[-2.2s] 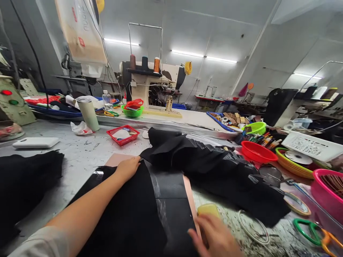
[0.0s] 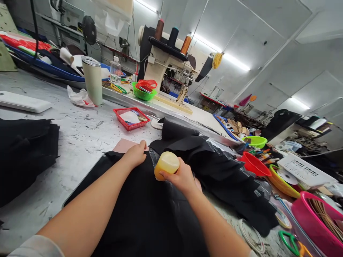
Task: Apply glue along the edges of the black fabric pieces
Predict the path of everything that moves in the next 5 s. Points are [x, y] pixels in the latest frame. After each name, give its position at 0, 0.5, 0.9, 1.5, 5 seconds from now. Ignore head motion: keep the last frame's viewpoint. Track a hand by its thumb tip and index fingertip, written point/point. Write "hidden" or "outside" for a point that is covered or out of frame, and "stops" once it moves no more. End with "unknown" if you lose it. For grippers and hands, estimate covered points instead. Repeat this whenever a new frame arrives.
yellow glue squeeze bottle: [167, 166] [181, 201] [199, 239] [203, 191] hidden
bunch of overlapping black fabric pieces: [220, 171] [220, 171] [220, 171] [220, 171] [204, 150]
left hand: [143, 154]/[145, 149] [145, 153]/[146, 148] [146, 152]/[146, 147] [149, 151]/[145, 145] [193, 159]/[198, 150]
right hand: [161, 172]/[169, 162] [174, 212]/[180, 193] outside/[196, 227] [195, 195]/[204, 183] [250, 167]/[245, 167]

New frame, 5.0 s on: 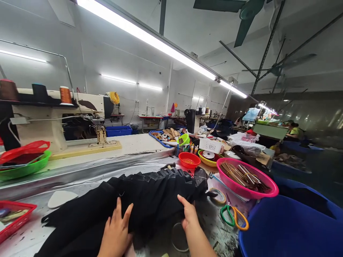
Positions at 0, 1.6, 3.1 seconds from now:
bunch of overlapping black fabric pieces: [134, 203] hidden outside
left hand: [125, 228]/[130, 206] outside outside

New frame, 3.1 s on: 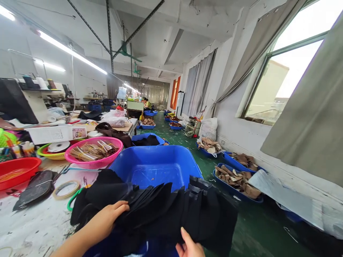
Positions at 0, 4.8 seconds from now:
bunch of overlapping black fabric pieces: [155, 211] outside

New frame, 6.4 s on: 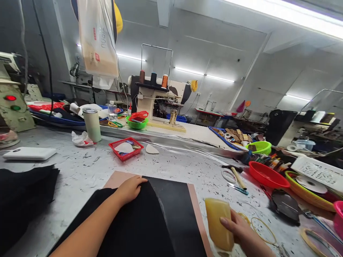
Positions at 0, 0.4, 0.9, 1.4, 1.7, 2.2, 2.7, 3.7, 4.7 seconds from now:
yellow glue squeeze bottle: [219, 223] [193, 195] [199, 203] [205, 211] [173, 183] [153, 174] [158, 181] [189, 244] [177, 184]
left hand: [138, 187]/[148, 182] [141, 185]/[149, 178] [144, 182]/[147, 182] [144, 179]/[145, 177] [135, 189]/[139, 186] [136, 191]/[141, 189] [138, 190]/[142, 189] [140, 187]/[144, 186] [142, 184]/[141, 179]
right hand: [217, 215]/[211, 210] [200, 188]/[190, 189] unknown

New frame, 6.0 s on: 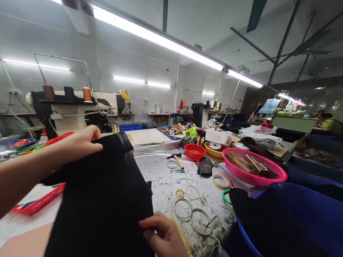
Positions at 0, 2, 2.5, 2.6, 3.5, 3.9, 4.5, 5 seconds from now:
yellow glue squeeze bottle: [181, 234] [181, 234] [181, 234] [181, 234] [181, 234] [184, 236] [97, 214] [88, 211]
black fabric piece: [102, 200] [167, 188] stops

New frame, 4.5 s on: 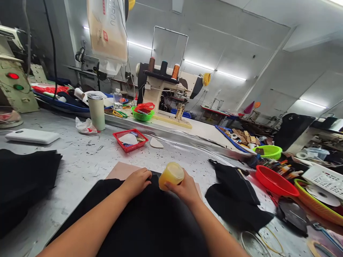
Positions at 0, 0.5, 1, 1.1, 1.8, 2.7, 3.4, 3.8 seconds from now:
yellow glue squeeze bottle: [171, 176] [159, 167] [174, 192] [179, 201] outside [177, 199] [199, 183] outside
black fabric piece: [147, 225] [147, 225] [147, 225] [147, 225] [147, 225] [147, 225] [147, 225] outside
left hand: [148, 181]/[150, 181] [148, 182]/[149, 181] [150, 180]/[151, 178] [151, 180]/[151, 177] [152, 178]/[152, 174] [151, 177]/[151, 173] [151, 183]/[147, 180] [160, 211]/[157, 209]
right hand: [165, 182]/[172, 171] [155, 173]/[162, 164] [169, 199]/[173, 187] [173, 208]/[176, 193] outside [171, 209]/[177, 192] [197, 182]/[198, 177] outside

